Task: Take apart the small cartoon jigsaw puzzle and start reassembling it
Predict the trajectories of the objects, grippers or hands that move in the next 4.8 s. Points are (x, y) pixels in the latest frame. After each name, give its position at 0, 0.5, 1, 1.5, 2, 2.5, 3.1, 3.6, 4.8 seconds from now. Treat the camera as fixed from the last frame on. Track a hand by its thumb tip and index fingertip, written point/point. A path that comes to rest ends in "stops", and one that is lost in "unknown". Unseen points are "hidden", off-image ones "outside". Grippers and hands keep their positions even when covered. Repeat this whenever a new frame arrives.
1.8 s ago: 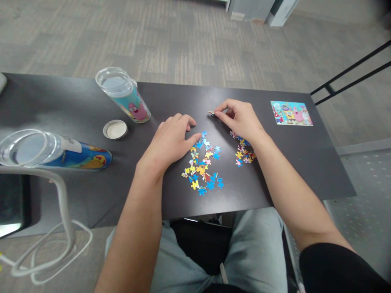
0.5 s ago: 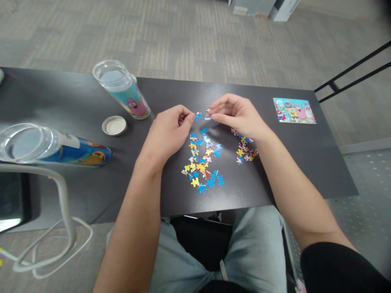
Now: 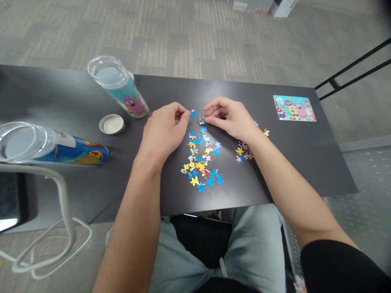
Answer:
pile of blue and yellow puzzle pieces: (202, 161) (202, 161) (202, 161) (202, 161) (202, 161) (202, 161) (206, 160) (213, 154) (210, 152)
pile of pink and blue puzzle pieces: (246, 150) (246, 150) (246, 150) (246, 150) (246, 150) (246, 150) (246, 150) (246, 150) (238, 111)
yellow and pink puzzle piece: (209, 109) (210, 109) (210, 109) (209, 125) hidden hidden hidden hidden hidden
blue puzzle piece: hidden (215, 117) (214, 117) (212, 116) (211, 115) (229, 123) hidden hidden hidden
left hand: (190, 114)/(187, 119) (190, 115)/(186, 121) (192, 117)/(187, 123) (191, 116)/(186, 122) (204, 118)/(200, 125) (200, 123)/(197, 126) (221, 165)/(215, 127) (237, 178)/(225, 143) (223, 160)/(219, 134)
right hand: (202, 121)/(205, 113) (217, 116)/(217, 116) (212, 115)/(209, 109) (208, 123)/(213, 122) (208, 118)/(218, 117) (226, 126)/(235, 120) (223, 115)/(231, 114) (233, 101)/(236, 103) (221, 115)/(232, 97)

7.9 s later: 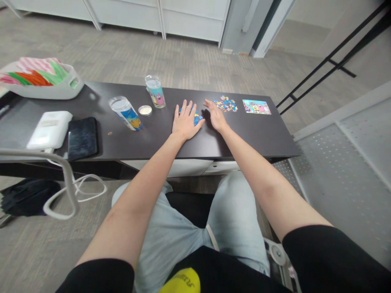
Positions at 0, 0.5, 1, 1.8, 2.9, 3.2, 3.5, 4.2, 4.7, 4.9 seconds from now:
yellow puzzle piece: hidden hidden hidden hidden (208, 121) (207, 124) (206, 126) (199, 134) stops
yellow puzzle piece: hidden hidden hidden hidden hidden hidden hidden (177, 118) (181, 124) (187, 132)
left hand: (203, 122)/(195, 106) (193, 130)/(183, 114) (188, 127)/(191, 126) (176, 118)/(176, 115) (182, 123)/(179, 121) (182, 118)/(181, 116) (185, 120)/(184, 118) (175, 122)/(174, 120) (181, 131)/(179, 126) (187, 139)/(185, 134)
right hand: (210, 100)/(201, 100) (199, 117)/(198, 110) (202, 115)/(199, 111) (200, 119)/(194, 117) (213, 124)/(208, 120) (209, 126)/(208, 126) (206, 129)/(204, 125) (199, 135)/(201, 133) stops

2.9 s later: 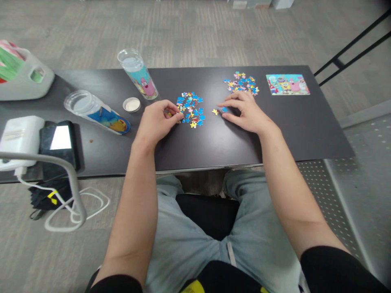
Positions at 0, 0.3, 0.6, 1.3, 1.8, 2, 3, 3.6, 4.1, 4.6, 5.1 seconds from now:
yellow puzzle piece: (216, 112) (214, 117) (213, 120) (205, 132) (203, 131) (204, 131) (196, 139) (195, 140) (195, 140) (200, 140) (200, 140)
yellow puzzle piece: hidden hidden hidden (173, 113) (179, 122) (187, 135) (195, 137) stops
yellow puzzle piece: hidden hidden hidden hidden hidden hidden (170, 116) (170, 116) (170, 116) (172, 118) (199, 117)
left hand: (182, 117)/(177, 115) (181, 111)/(179, 108) (185, 113)/(183, 110) (173, 117)/(170, 114) (181, 128)/(178, 122) (190, 140)/(186, 133) (194, 139)/(193, 136) (193, 140)/(192, 137) (167, 118)/(165, 114) (174, 124)/(169, 121) (212, 121)/(196, 121)
right hand: (224, 115)/(216, 110) (218, 119)/(217, 118) (214, 124)/(211, 118) (205, 133)/(207, 129) (204, 132)/(204, 130) (204, 134)/(204, 129) (199, 140)/(202, 137) (201, 141)/(202, 139) (200, 138)/(202, 136) (202, 134)/(206, 130) (197, 120)/(201, 118)

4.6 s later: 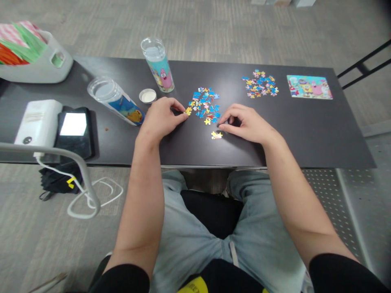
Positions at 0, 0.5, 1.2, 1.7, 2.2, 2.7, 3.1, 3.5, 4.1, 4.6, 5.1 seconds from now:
yellow puzzle piece: (214, 134) (214, 134) (217, 136) (224, 133) (224, 133) (224, 133) (224, 133) (224, 133) (224, 133) (227, 133) (227, 134)
yellow puzzle piece: (188, 112) (221, 112) (225, 134) (225, 134) (235, 133) stops
yellow puzzle piece: hidden hidden hidden hidden (212, 120) (208, 123) (206, 123) (209, 123) (230, 122) (236, 128) (237, 128)
left hand: (188, 118)/(183, 115) (232, 118)/(213, 117) (218, 136)/(213, 131) (212, 123)/(207, 120) (209, 125)/(204, 120) (205, 128)/(204, 123) (204, 129)/(202, 124) (207, 129)/(202, 122) (233, 126)/(216, 119) (227, 137)/(219, 129) (228, 137)/(218, 130)
right hand: (216, 131)/(220, 127) (216, 115)/(217, 114) (220, 135)/(225, 133) (221, 137)/(226, 132) (220, 129)/(218, 120) (217, 126)/(211, 115) (219, 126)/(217, 119) (219, 125)/(217, 119) (219, 126)/(222, 125) (228, 127)/(233, 127) (227, 129)/(234, 127)

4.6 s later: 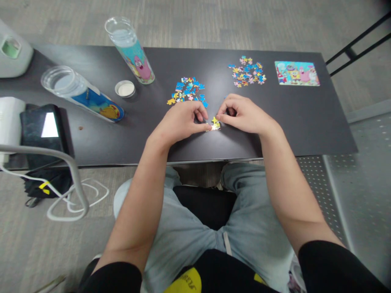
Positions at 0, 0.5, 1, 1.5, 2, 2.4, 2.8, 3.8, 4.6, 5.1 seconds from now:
yellow puzzle piece: (209, 127) (209, 127) (216, 120) stops
left hand: (213, 131)/(205, 123) (215, 131)/(204, 123) (192, 113)/(188, 109) (190, 110)/(191, 103) (187, 113)/(189, 110) (165, 100)/(168, 93) (180, 102)/(181, 95) (211, 128)/(207, 121) (171, 107)/(168, 103) (168, 109)/(173, 108)
right hand: (214, 120)/(220, 120) (214, 122)/(221, 120) (216, 124)/(222, 119) (216, 125)/(221, 118) (217, 125)/(221, 118) (214, 126)/(216, 120) (212, 125)/(214, 120) (222, 122)/(224, 115) (215, 111)/(222, 109) (192, 107)/(188, 102)

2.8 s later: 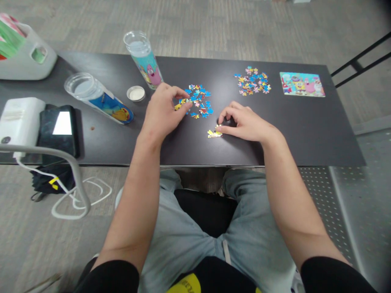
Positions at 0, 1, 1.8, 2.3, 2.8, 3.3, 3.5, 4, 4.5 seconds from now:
left hand: (187, 107)/(188, 101) (215, 133)/(212, 126) (178, 112)/(175, 107) (175, 114)/(180, 112) (185, 113)/(189, 105) (184, 110)/(189, 97) (184, 106)/(189, 94) (185, 103)/(188, 93) (185, 103)/(186, 94)
right hand: (217, 131)/(219, 126) (227, 128)/(229, 121) (220, 117)/(227, 116) (198, 113)/(194, 107) (201, 105)/(198, 101) (196, 89)/(195, 84) (197, 90)/(194, 89) (201, 89)/(202, 86) (199, 92)/(197, 90)

